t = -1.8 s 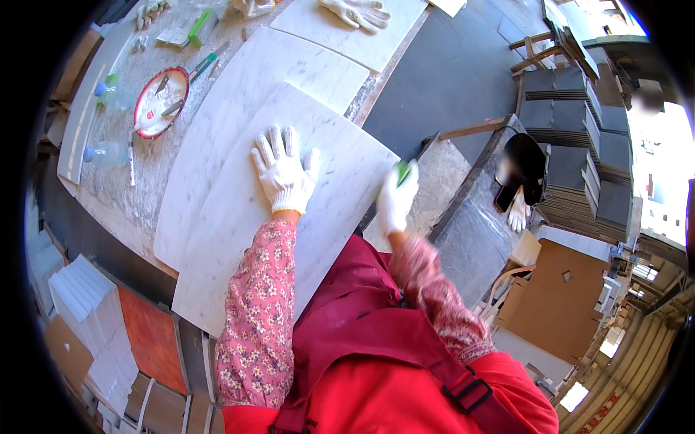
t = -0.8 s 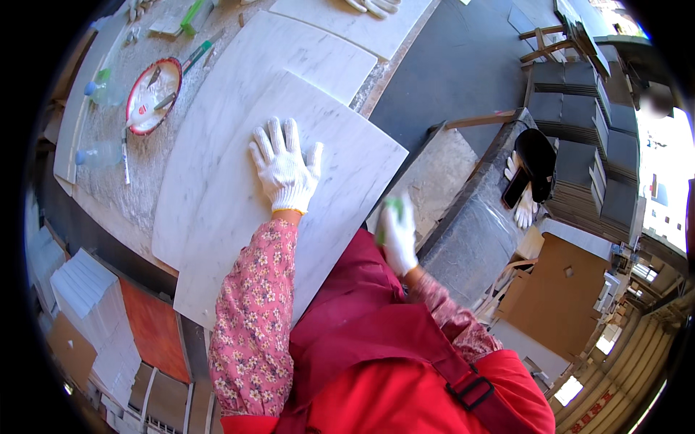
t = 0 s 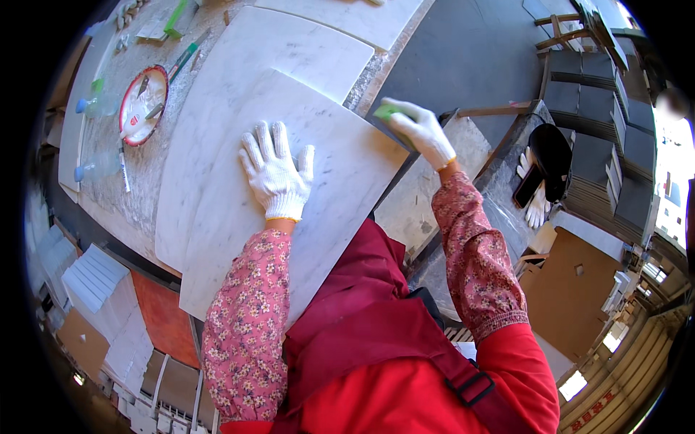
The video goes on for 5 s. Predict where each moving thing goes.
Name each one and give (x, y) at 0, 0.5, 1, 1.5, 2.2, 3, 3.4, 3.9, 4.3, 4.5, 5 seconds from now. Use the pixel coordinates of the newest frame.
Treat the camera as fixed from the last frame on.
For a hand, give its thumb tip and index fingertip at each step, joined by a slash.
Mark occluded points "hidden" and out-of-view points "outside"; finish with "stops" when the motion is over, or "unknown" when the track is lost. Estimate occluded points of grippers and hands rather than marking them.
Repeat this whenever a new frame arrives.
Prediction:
green sanding block: (389, 114) (375, 114) (420, 144) (418, 151) (451, 157) (424, 141) (451, 168) (387, 220) (372, 229) (424, 195) (406, 138)
left hand: (307, 148)/(277, 125) (303, 147)/(275, 124) (302, 146)/(274, 123) (305, 143)/(276, 121) (309, 142)/(279, 120) (260, 183)/(232, 174) (258, 156)/(233, 145) (257, 150)/(232, 137) stops
right hand: (395, 114)/(390, 101) (373, 116)/(372, 101) (422, 135)/(440, 128) (426, 141)/(434, 134) (439, 147)/(468, 132) (421, 144)/(419, 124) (454, 153)/(459, 141) (389, 204)/(418, 187) (369, 220)/(402, 197) (422, 183)/(441, 171) (402, 146)/(404, 123)

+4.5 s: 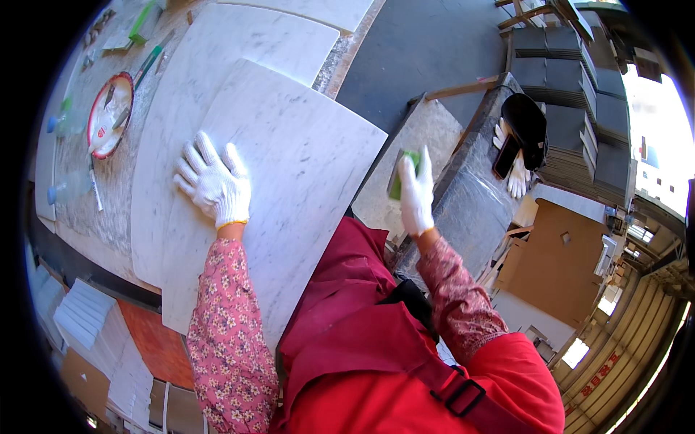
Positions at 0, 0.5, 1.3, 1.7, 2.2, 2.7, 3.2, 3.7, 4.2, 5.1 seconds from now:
white marble tile: (261, 195) (261, 195) (261, 195) (261, 195) (261, 195) (261, 195) (261, 195) (261, 195) (261, 195) (263, 211)
green sanding block: (404, 174) (381, 117) (423, 144) (373, 117) (375, 116) (405, 136) (398, 135) (408, 75) outside outside
left hand: (227, 145)/(200, 134) (226, 143)/(199, 135) (226, 145)/(200, 137) (225, 144)/(199, 137) (224, 146)/(199, 138) (223, 147)/(198, 137) (232, 148)/(206, 142) (242, 145)/(214, 137) (254, 275)/(231, 278) (182, 322)/(185, 318)
right hand: (401, 162)/(418, 149) (377, 125)/(377, 104) (414, 144)/(412, 131) (370, 113)/(371, 103) (368, 112)/(369, 104) (401, 118)/(407, 113) (389, 135)/(409, 119) (389, 76)/(417, 60) (266, 182)/(234, 161) (446, 150)/(449, 141)

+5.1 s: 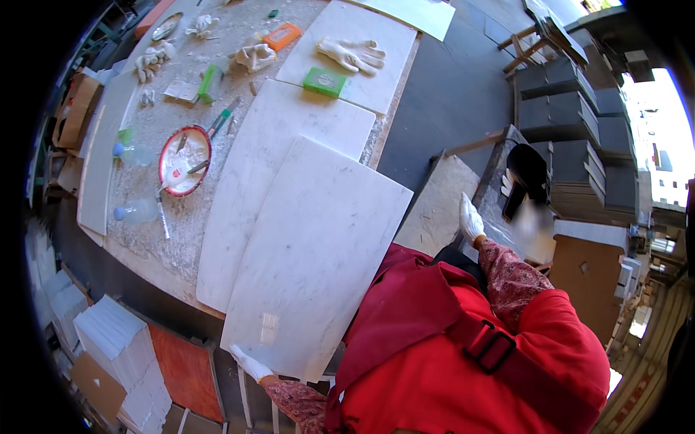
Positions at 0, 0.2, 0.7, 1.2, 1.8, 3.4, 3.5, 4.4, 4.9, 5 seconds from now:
white marble tile: (309, 258) (321, 258) (336, 260) (340, 265) (321, 246) (331, 189) (326, 190) (314, 191) (314, 198) (313, 196)
left hand: (232, 347)/(233, 345) (234, 349)/(237, 347) (235, 351)/(238, 352) (226, 322)/(203, 319) (259, 266)/(247, 267) (321, 272)/(316, 267) (319, 272)/(314, 266) (221, 201)/(225, 208) (212, 206)/(225, 215) (214, 202)/(225, 212)
right hand: (461, 202)/(464, 193) (441, 222)/(441, 215) (404, 224)/(400, 229) (405, 219)/(402, 227) (389, 213)/(380, 222) (314, 183)/(351, 144) (303, 181)/(339, 144) (226, 137)/(237, 137) (203, 169)/(213, 160) (208, 165)/(216, 157)

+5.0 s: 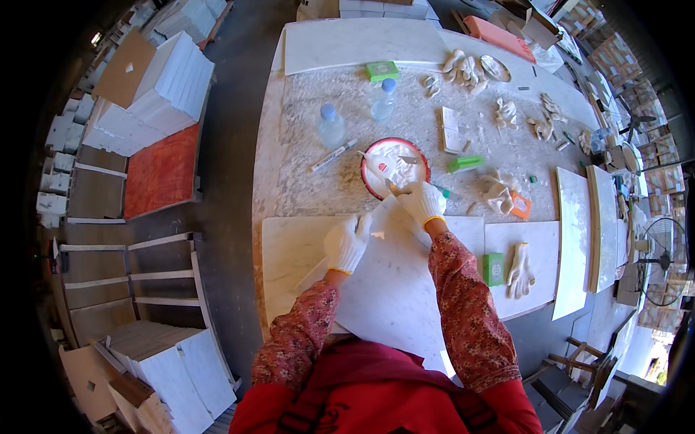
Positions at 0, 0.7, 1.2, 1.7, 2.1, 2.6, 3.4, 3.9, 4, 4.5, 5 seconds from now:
flat metal blade: (394, 188) (398, 192) (406, 199) (402, 194) (394, 194) (399, 191) (408, 186) stops
small white glue bottle with red label: (381, 166) (381, 166) (381, 166) (381, 166) (381, 166) (380, 165) (410, 217) (408, 216) (407, 216) (406, 208) (386, 156)
right hand: (398, 193)/(404, 195) (410, 189)/(409, 189) (420, 201)/(415, 200) (419, 202)/(417, 199) (412, 196)/(410, 195) (389, 169)/(395, 160) (405, 217)/(412, 206) (402, 216)/(408, 204) (401, 216)/(408, 204) (403, 208)/(410, 199) (392, 163)/(406, 151)

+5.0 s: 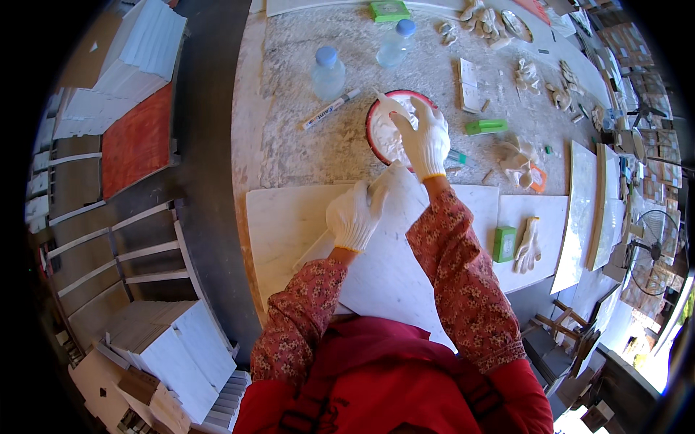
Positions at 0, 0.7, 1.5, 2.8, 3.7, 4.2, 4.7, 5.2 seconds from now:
white marble tile: (391, 266) (407, 265) (403, 274) (372, 342) (379, 344) (376, 338) (375, 342) (377, 351)
flat metal blade: (421, 150) (421, 150) (421, 150) (421, 150) (416, 147) (399, 147) (410, 190) (401, 327)
left hand: (382, 188)/(366, 197) (380, 177)/(362, 186) (361, 218)/(350, 224) (345, 313)/(330, 313) (339, 323)/(329, 326) (335, 321)/(321, 328) (343, 320)/(325, 327) (350, 329)/(330, 328)
right hand: (403, 120)/(418, 106) (495, 307)/(485, 304) (505, 303)/(495, 292) (438, 150)/(444, 138) (432, 144)/(432, 142) (413, 141)/(410, 139) (438, 184)/(425, 180) (440, 306)/(431, 297)

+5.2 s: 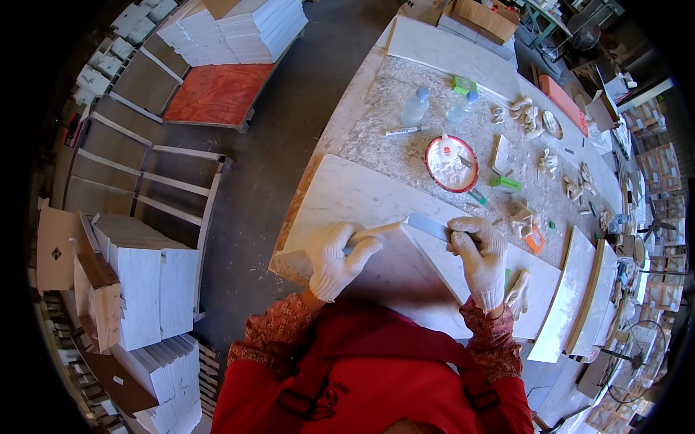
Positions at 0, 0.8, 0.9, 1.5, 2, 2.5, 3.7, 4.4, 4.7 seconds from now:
flat metal blade: (429, 227) (427, 230) (431, 227) (450, 184) hidden hidden (455, 192) stops
small white glue bottle with red label: (446, 149) (446, 149) (446, 149) (446, 149) (446, 149) (447, 150) (439, 243) stops
left hand: (379, 243)/(362, 241) (374, 244)/(357, 239) (374, 245)/(357, 239) (372, 242)/(354, 243) (366, 240)/(353, 245) (354, 238)/(356, 239) (367, 234)/(362, 239) stops
right hand: (455, 235)/(450, 226) (455, 240)/(453, 231) (458, 238)/(456, 229) (473, 196)/(469, 189) (454, 176)/(460, 174) (441, 150)/(452, 153) (457, 232)/(451, 215) stops

